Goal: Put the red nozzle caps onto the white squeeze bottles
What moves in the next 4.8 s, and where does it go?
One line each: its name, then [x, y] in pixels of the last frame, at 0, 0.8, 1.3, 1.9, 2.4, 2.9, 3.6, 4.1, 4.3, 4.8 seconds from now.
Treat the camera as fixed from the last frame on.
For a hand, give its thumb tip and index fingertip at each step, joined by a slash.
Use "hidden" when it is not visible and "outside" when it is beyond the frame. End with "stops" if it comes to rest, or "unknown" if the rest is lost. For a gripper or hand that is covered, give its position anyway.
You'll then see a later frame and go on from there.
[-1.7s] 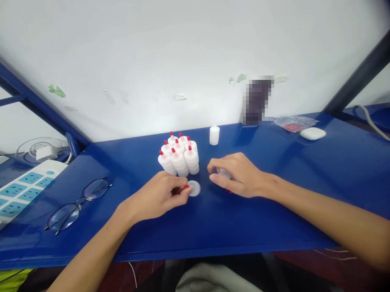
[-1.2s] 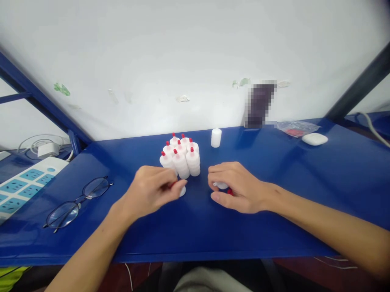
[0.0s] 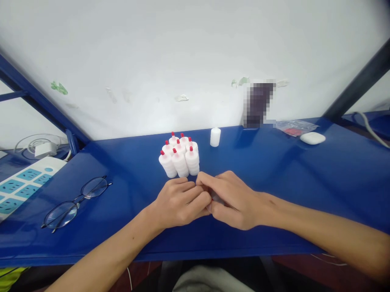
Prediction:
white nozzle top: [216, 197] [178, 186] hidden hidden hidden [175, 185] [172, 184] hidden hidden hidden
white nozzle top: hidden [222, 164] [223, 182] [216, 200] [194, 187] [176, 177] [171, 178] hidden hidden hidden
white nozzle top: hidden hidden hidden hidden hidden [212, 173] [222, 181] [211, 190] [212, 201] [221, 198]
left hand: [216, 204]/[198, 206] [181, 184]/[159, 192] [202, 196]/[182, 195] [215, 211]/[197, 206] [216, 209]/[200, 210] [173, 173]/[158, 183] [172, 172]/[156, 179] [200, 203]/[182, 193] [216, 208]/[202, 206] [211, 202]/[215, 199]
right hand: [209, 206]/[208, 200] [220, 170]/[216, 170] [214, 189]/[222, 197] [202, 210]/[218, 211] [204, 214]/[225, 211] [209, 181]/[203, 178] [210, 183]/[222, 191] [203, 190]/[210, 201] [202, 211]/[214, 217] [207, 209]/[224, 207]

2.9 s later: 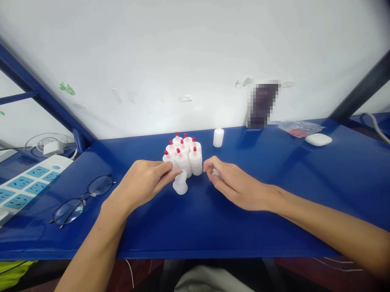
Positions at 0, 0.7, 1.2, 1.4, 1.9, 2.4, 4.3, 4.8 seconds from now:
white nozzle top: [216, 173] [227, 181] [216, 189] [216, 200] [226, 197] [174, 172] [176, 175] [176, 175]
left hand: [178, 172]/[162, 182] [177, 171]/[160, 178] [205, 201]/[187, 192] [221, 207]/[207, 205] [215, 201]/[219, 198] [170, 168]/[161, 175] unknown
right hand: [213, 180]/[208, 178] [215, 182]/[226, 191] [208, 189]/[215, 200] [208, 209]/[219, 216] [211, 208]/[228, 207] [217, 172]/[218, 174] [221, 164]/[223, 170] [222, 164]/[223, 171]

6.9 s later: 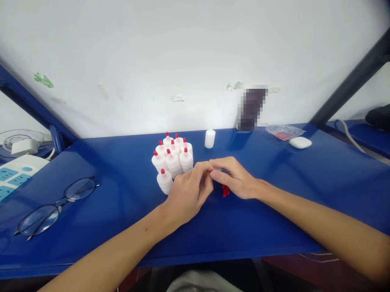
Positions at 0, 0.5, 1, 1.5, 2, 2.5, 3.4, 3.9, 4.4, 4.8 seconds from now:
white nozzle top: [221, 171] [218, 168] [186, 173] [164, 170] stops
stack of white nozzle tops: [210, 139] [210, 139] [210, 139] [208, 141] [216, 153] [218, 157] [217, 180] [220, 194] [219, 193] [226, 161]
left hand: [209, 177]/[212, 172] [210, 179]/[215, 174] [178, 166]/[175, 165] [163, 163]/[157, 168] [168, 163]/[157, 167] [220, 204]/[210, 199] [216, 199]/[200, 210] [218, 201]/[203, 205] [217, 196]/[203, 201] [216, 194]/[199, 202]
right hand: [210, 174]/[213, 181] [208, 173]/[206, 177] [218, 150]/[211, 143] [204, 136]/[202, 133] [215, 148]/[210, 147] [213, 151]/[207, 153] [212, 185]/[222, 189] [205, 206]/[227, 204] [210, 203]/[226, 199] [210, 163]/[223, 172]

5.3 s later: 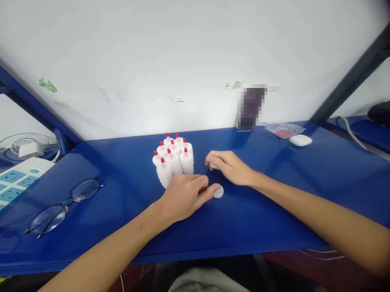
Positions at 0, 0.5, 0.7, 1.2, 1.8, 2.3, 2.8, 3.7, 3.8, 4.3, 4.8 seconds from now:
stack of white nozzle tops: [221, 172] [216, 186] [216, 190] [221, 190] [228, 170] [230, 179] [227, 181] [222, 187] [222, 189] hidden hidden
white nozzle top: [218, 191] [218, 191] [218, 191] [218, 191] [218, 191] [216, 196] stops
white nozzle top: hidden hidden hidden hidden [220, 181] [215, 187] [217, 188] hidden hidden hidden hidden
left hand: [217, 187]/[199, 196] [217, 188]/[200, 196] [224, 196]/[202, 198] [222, 196]/[204, 199] [220, 186]/[205, 196] [219, 182]/[198, 193] [221, 181]/[198, 192] [228, 199]/[205, 201] [228, 200]/[206, 201] [221, 182]/[207, 192] [219, 178]/[209, 188]
right hand: [209, 157]/[208, 167] [213, 178]/[214, 190] [211, 182]/[218, 191] [208, 203]/[220, 195] [215, 175]/[219, 179] [222, 201]/[224, 195] [226, 170]/[224, 176] [214, 200]/[215, 186] [213, 201]/[215, 188] [218, 192]/[214, 181] [217, 186]/[212, 178]

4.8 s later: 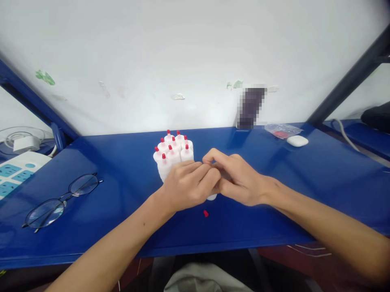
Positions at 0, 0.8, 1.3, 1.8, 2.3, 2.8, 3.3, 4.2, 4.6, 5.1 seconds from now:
stack of white nozzle tops: hidden [227, 151] [227, 163] [224, 164] [232, 174] [224, 178] [211, 183] [220, 163] [226, 174] [224, 184]
white nozzle top: [211, 197] [211, 197] [211, 197] [211, 197] [211, 197] [210, 194] [200, 194] [197, 190] stops
white nozzle top: hidden hidden [215, 190] [215, 190] [215, 190] [211, 189] [200, 189] [197, 186] stops
white nozzle top: hidden [211, 183] [198, 216] [183, 201] [174, 192] [171, 190] [179, 187] [199, 181] stops
left hand: [220, 174]/[209, 184] [220, 182]/[191, 188] [223, 179]/[198, 179] [205, 182]/[216, 171] [174, 204]/[182, 198] [166, 199]/[162, 202] [196, 181]/[187, 192] [184, 191]/[198, 183] [185, 188]/[195, 184] [208, 193]/[216, 189]
right hand: [217, 182]/[213, 174] [216, 150]/[214, 152] [222, 155]/[220, 154] [215, 164]/[213, 165] [218, 170]/[215, 179] [217, 198]/[208, 188] [204, 200]/[199, 188] [217, 164]/[216, 162] [217, 181]/[221, 168] [222, 193]/[226, 178]

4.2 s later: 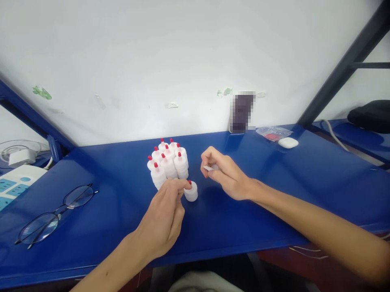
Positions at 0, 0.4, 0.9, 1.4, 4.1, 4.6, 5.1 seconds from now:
stack of white nozzle tops: [213, 169] [219, 179] [217, 189] [223, 196] [190, 184] stops
clear plastic bag of red caps: [273, 134] [273, 134] [273, 134] [273, 134] [239, 160] [231, 158] [229, 157]
left hand: [176, 199]/[190, 190] [177, 196]/[185, 192] [199, 200]/[205, 197] [203, 197]/[210, 201] unknown
right hand: [208, 170]/[207, 169] [208, 188]/[210, 175] [212, 200]/[215, 185] [216, 198]/[209, 176] [235, 163]/[242, 161] [228, 162]/[235, 156] [235, 163]/[241, 167]

